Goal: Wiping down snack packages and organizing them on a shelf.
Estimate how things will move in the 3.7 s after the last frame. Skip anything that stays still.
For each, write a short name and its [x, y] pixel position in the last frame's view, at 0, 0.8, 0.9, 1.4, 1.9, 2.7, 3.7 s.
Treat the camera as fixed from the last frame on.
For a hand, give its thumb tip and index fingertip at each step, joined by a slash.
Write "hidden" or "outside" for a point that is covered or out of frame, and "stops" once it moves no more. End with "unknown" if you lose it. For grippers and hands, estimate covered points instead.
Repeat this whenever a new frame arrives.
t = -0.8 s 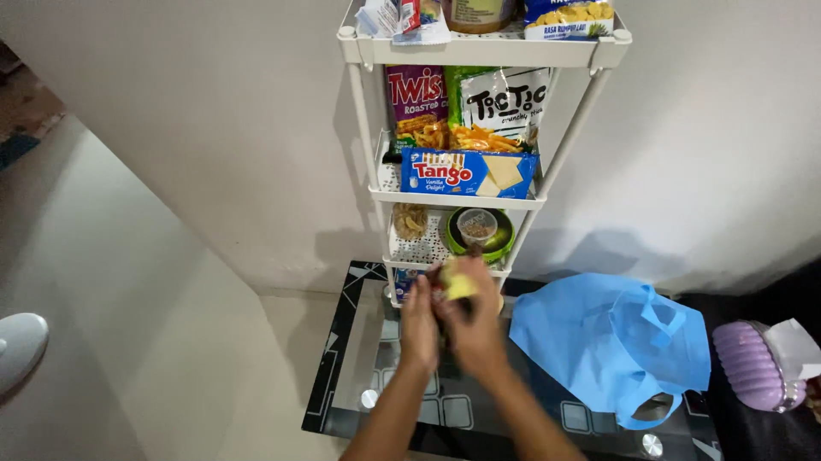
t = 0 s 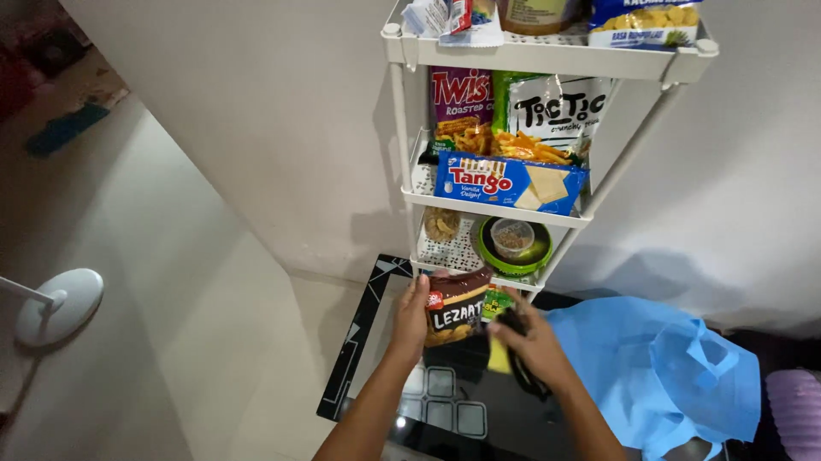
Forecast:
brown Lezaat snack pouch: [457, 307] [456, 245] [452, 244] [444, 245] [442, 244] [438, 243] [426, 248]
black and yellow wiping cloth: [516, 351] [470, 274] [468, 269] [461, 268] [482, 275] [510, 270] [547, 322]
small clear plastic cup of snacks: [512, 238] [512, 238] [512, 238] [512, 238] [512, 238] [507, 240] [541, 276]
left hand: [420, 277]/[440, 276] [398, 257]/[403, 250] [400, 259]/[403, 255] [399, 272]/[402, 269] [408, 278]/[415, 276] [461, 258]/[459, 244] [482, 267]/[473, 272]
right hand: [499, 320]/[508, 292] [461, 250]/[471, 243] [459, 248]/[468, 241] [450, 250]/[461, 239] [473, 263]/[487, 249] [509, 265]/[514, 248] [547, 320]/[553, 298]

